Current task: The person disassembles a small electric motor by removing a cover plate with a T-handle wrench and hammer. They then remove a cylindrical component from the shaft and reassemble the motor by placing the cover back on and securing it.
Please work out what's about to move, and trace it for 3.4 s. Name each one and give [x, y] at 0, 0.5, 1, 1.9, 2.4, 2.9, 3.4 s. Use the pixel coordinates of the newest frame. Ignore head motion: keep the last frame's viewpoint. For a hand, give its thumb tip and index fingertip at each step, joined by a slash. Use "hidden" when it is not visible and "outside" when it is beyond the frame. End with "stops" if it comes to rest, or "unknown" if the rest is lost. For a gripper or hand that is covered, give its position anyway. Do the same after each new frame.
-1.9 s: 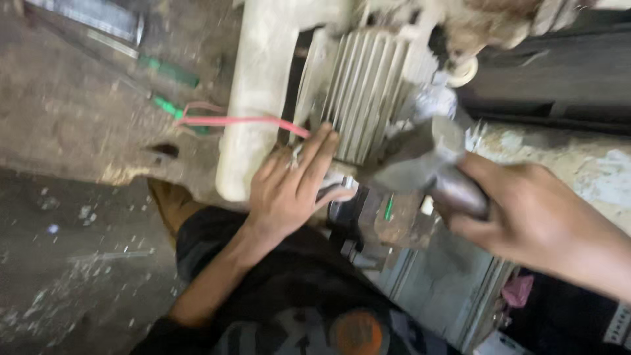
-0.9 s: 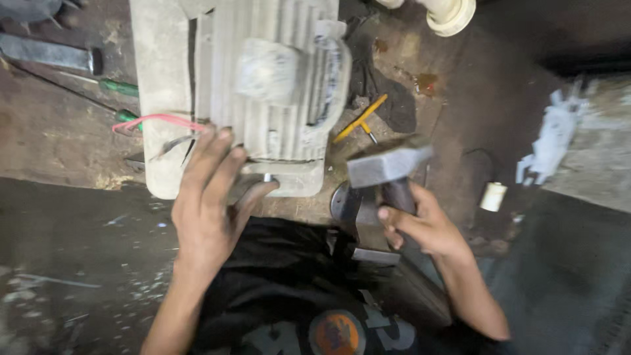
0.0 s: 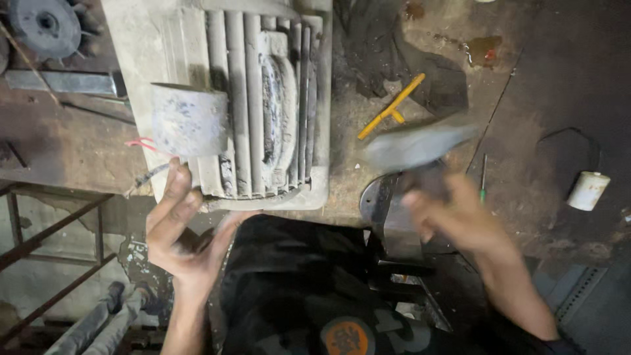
steel hammer with dark handle: [424, 160] [418, 169] [427, 145] [480, 166] [465, 148] [438, 173] [438, 173]
round motor end cover: [254, 201] [250, 203] [252, 199] [258, 232] [289, 256] [320, 199] [342, 179]
left hand: [251, 212]/[195, 195] [247, 210]/[195, 198] [248, 207]/[192, 196] [250, 235]/[241, 218] [297, 266]/[298, 278] [326, 216]/[326, 223] [352, 204]/[355, 206]
right hand: [406, 198]/[406, 197] [408, 217]/[405, 202] [388, 186]/[394, 199] [459, 170]/[490, 172] [469, 161]/[493, 152] [473, 195]/[477, 190] [471, 210]/[465, 195]

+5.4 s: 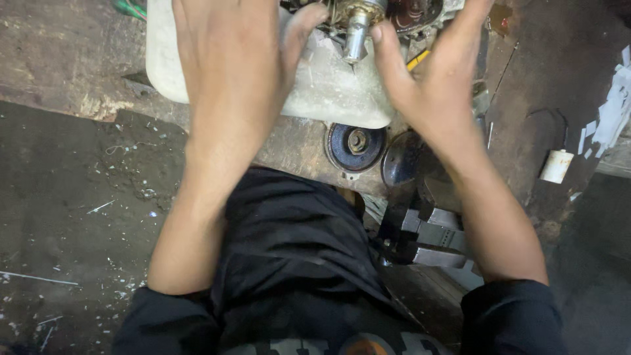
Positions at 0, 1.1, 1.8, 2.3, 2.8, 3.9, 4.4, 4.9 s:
electric pump motor on white base: [360, 15] [364, 20] outside outside outside [312, 24] [296, 17] [288, 31]
left hand: [306, 23]/outside [332, 111]/[290, 40] [325, 55]/[335, 47] [301, 80]/[315, 34] [299, 78]/[325, 38] outside unknown
right hand: [385, 42]/outside [386, 49]/[448, 0] [520, 245]/outside unknown

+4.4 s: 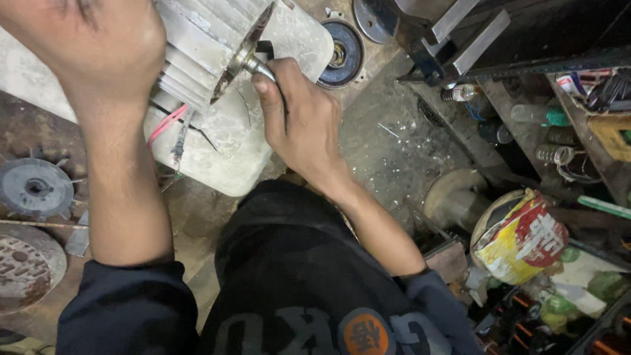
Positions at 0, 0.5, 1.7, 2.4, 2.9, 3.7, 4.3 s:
electric pump motor on white base: [202, 39] [208, 51] [203, 44] [198, 44] [202, 49] [205, 49] [214, 51]
right hand: [262, 81]/[270, 73] [307, 97]/[277, 58] [238, 109]/[268, 56] [223, 166]/[239, 102] [221, 163]/[236, 108] [219, 157]/[234, 94] [291, 165]/[245, 100]

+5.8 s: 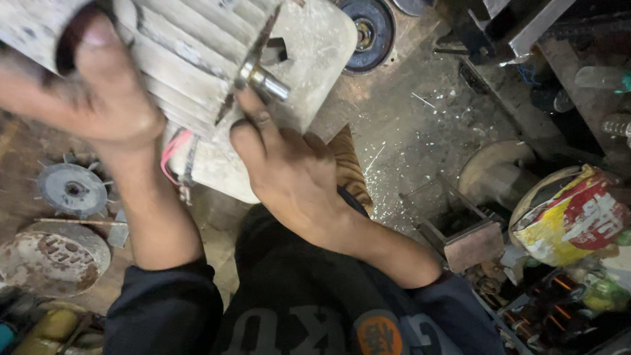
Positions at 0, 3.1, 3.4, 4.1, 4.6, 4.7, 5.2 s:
electric pump motor on white base: [192, 54] hidden [230, 32] [193, 11] outside outside outside
right hand: [254, 139]/[253, 137] [355, 58]/[376, 29] [282, 13]/outside [322, 2]/outside outside outside outside

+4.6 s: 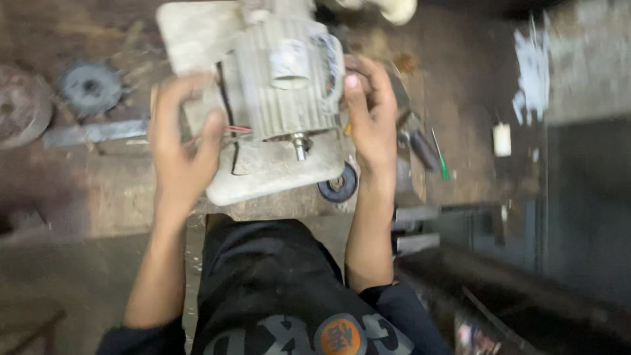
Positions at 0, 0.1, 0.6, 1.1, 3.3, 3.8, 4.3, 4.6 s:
electric pump motor on white base: [286, 84] [285, 82] [289, 82] [292, 87] [304, 72] [305, 56] [293, 81] [298, 90]
left hand: [227, 115]/[208, 87] [203, 153]/[189, 136] [304, 192]/[253, 142] [283, 186]/[266, 162] unknown
right hand: [354, 79]/[352, 61] [349, 74]/[349, 56] [365, 53]/[356, 40] [369, 49]/[359, 44] outside outside outside outside

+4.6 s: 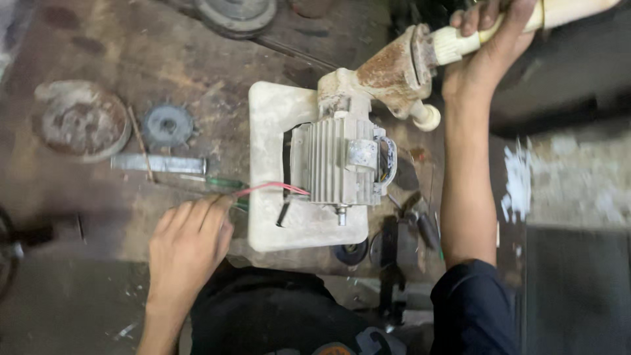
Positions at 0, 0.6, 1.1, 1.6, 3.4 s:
left hand: [225, 224]/[226, 199] [186, 192]/[188, 179] [178, 187]/[177, 181] [219, 173]/[219, 164] [468, 65]/[453, 68]
right hand: outside/[501, 16] [412, 230]/[409, 227] [330, 287]/[335, 281] [309, 310]/[315, 282] [365, 220]/[371, 209]

